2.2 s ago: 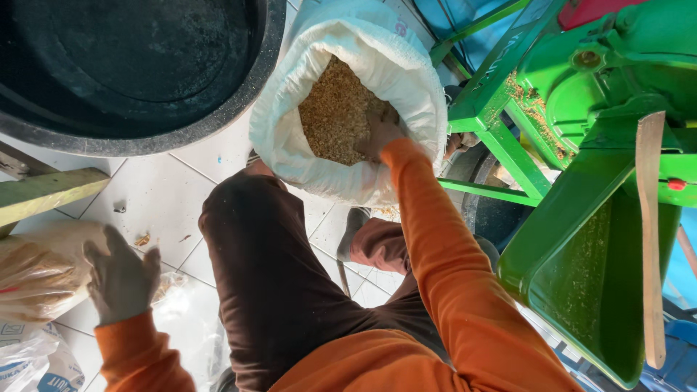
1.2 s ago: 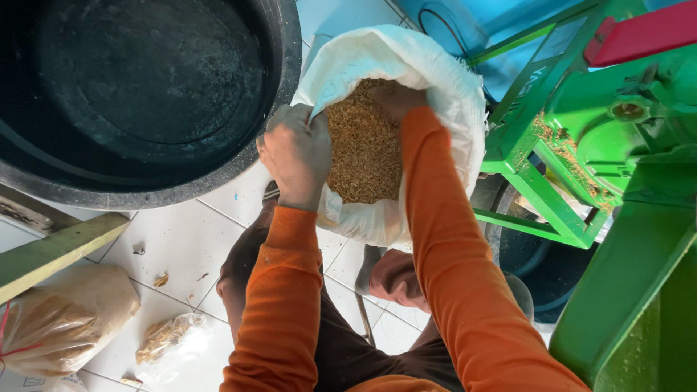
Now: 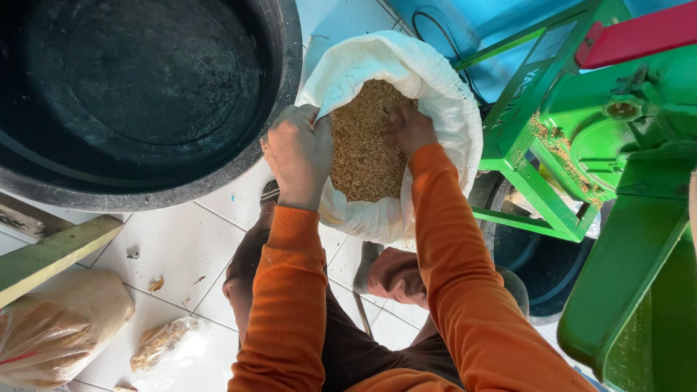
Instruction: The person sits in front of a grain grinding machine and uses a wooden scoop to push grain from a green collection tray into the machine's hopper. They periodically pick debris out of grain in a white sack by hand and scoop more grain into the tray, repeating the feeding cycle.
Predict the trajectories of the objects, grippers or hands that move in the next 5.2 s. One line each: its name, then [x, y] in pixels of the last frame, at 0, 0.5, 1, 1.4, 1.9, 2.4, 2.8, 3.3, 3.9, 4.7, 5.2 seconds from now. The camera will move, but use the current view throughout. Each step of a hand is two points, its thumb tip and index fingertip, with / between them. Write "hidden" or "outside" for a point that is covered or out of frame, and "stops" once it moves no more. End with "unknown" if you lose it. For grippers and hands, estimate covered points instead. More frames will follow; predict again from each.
left hand: [327, 116]/[319, 114] [331, 118]/[323, 114] [334, 118]/[327, 116] [333, 117]/[325, 114] [327, 119]/[319, 116] [327, 116]/[317, 114] [319, 118]/[311, 111] [345, 121]/[344, 103] [250, 151]/[239, 158] [330, 131]/[305, 109] [317, 105]/[315, 105]
right hand: [391, 116]/[388, 104] [381, 102]/[393, 94] [367, 106]/[391, 79] [376, 124]/[391, 95] [353, 123]/[378, 83] [349, 141]/[357, 109] [383, 139]/[384, 126] [360, 142]/[359, 134] [371, 116]/[374, 106] [368, 112]/[373, 86] [360, 86]/[365, 64]

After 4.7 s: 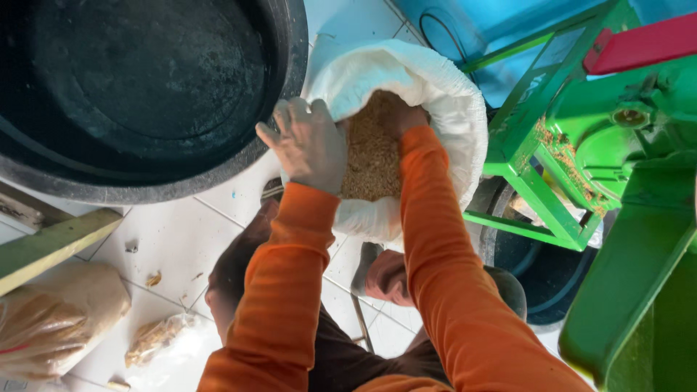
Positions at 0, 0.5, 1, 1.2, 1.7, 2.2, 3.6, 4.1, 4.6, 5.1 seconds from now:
left hand: [334, 130]/[309, 107] [321, 103]/[319, 104] [318, 102]/[315, 100] [320, 101]/[316, 104] [303, 94]/[300, 74] [331, 159]/[333, 155] [336, 134]/[326, 129] [345, 139]/[347, 141] [367, 147]/[366, 146] [331, 117]/[330, 116]
right hand: [372, 113]/[378, 87] [365, 86]/[371, 65] [354, 93]/[362, 64] [340, 126]/[348, 92] [379, 144]/[375, 132] [342, 187]/[345, 177] [346, 168]/[348, 158] [360, 169]/[358, 162] [377, 158]/[372, 153] [354, 90]/[366, 91]

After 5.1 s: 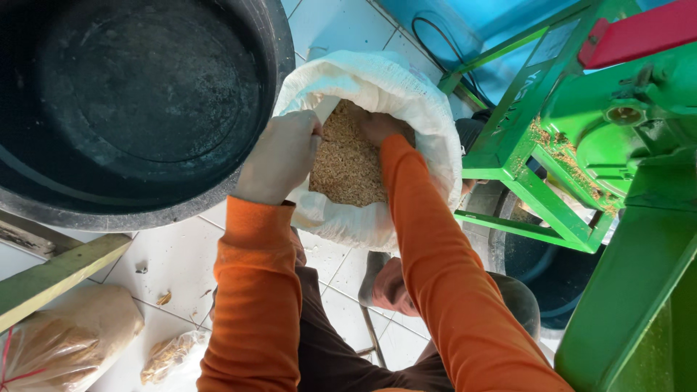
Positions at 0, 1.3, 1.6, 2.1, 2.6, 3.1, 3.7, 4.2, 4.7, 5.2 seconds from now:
left hand: [317, 133]/[316, 131] [315, 130]/[321, 131] [334, 133]/[336, 132] [358, 132]/[360, 135] [342, 135]/[337, 129] [357, 149]/[353, 145] [370, 137]/[363, 133] [335, 133]/[328, 128] [367, 147]/[377, 131] [339, 153]/[357, 164]
right hand: [347, 100]/[360, 100] [340, 139]/[341, 132] [353, 132]/[351, 124] [376, 137]/[370, 130] [367, 141]/[365, 134] [381, 150]/[378, 145] [380, 136]/[373, 122] [342, 140]/[345, 137] [376, 150]/[376, 140] [438, 181]/[436, 169]

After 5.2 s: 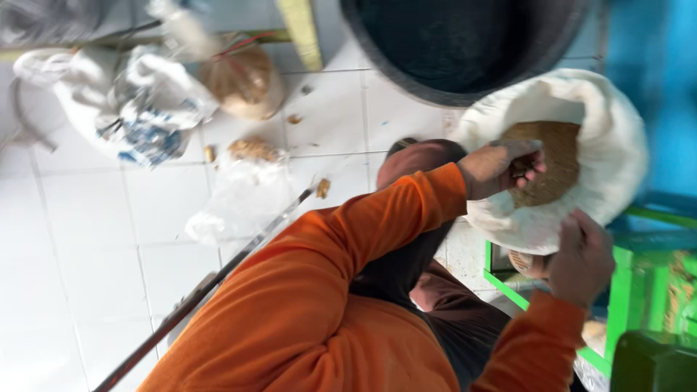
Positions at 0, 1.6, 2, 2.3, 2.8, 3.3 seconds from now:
clear plastic bag: [242, 191] [242, 132] [252, 137] [258, 121] [494, 50] [543, 192]
left hand: [536, 141]/[538, 158] [236, 145]/[207, 132] [263, 131]/[250, 107] [229, 78]/[215, 84] unknown
right hand: [569, 224]/[574, 217] [526, 292]/[533, 283] [512, 286]/[522, 277] [495, 262]/[505, 250] [490, 181]/[505, 160] [547, 291]/[546, 278]

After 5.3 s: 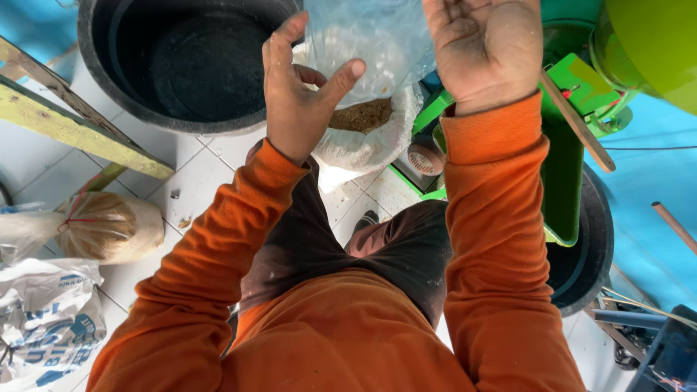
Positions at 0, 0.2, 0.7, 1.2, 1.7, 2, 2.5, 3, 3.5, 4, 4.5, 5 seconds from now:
clear plastic bag: [365, 49] [364, 69] [357, 81] [292, 81] [206, 127] [191, 210] stops
left hand: [357, 73]/[304, 22] [341, 77]/[293, 30] [338, 114]/[337, 112] [213, 102]/[210, 105] [143, 221]/[141, 222] [109, 265]/[96, 268] [335, 118]/[330, 91] [336, 137]/[326, 115] [338, 123]/[327, 117] [340, 136]/[333, 118] [339, 146]/[339, 132] [343, 110]/[337, 103]
right hand: outside outside outside [423, 117]/[393, 104] [375, 157]/[375, 155] [382, 161]/[384, 155] [340, 114]/[365, 101] [361, 125]/[364, 117] [343, 137]/[346, 111] [350, 128]/[365, 116] [359, 133]/[372, 139] [341, 125]/[348, 106]

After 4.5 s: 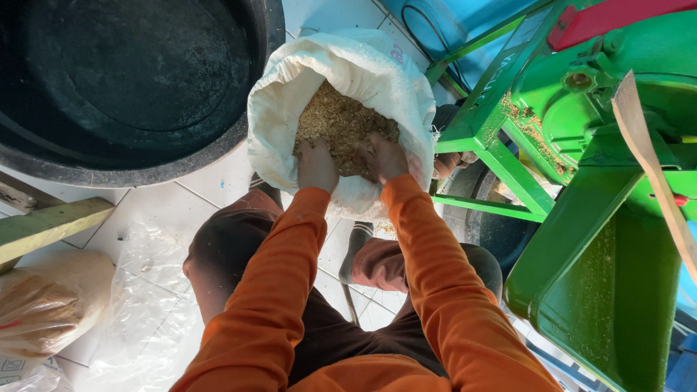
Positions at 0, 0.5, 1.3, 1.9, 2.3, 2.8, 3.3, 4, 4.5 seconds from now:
handful of grain: hidden hidden hidden [361, 133] [368, 124] [400, 89] [469, 148] [551, 217] [546, 218]
left hand: [327, 161]/[325, 141] [330, 120]/[321, 106] [338, 127]/[328, 112] [357, 114]/[354, 109] [370, 111]/[369, 104] [408, 76]/[402, 63] unknown
right hand: [351, 144]/[367, 145] [328, 135]/[335, 107] [349, 128]/[365, 120] [373, 115]/[368, 108] [384, 111]/[378, 100] [405, 95]/[402, 73] outside/[672, 129] [597, 189]/[592, 175] [560, 204]/[593, 174]

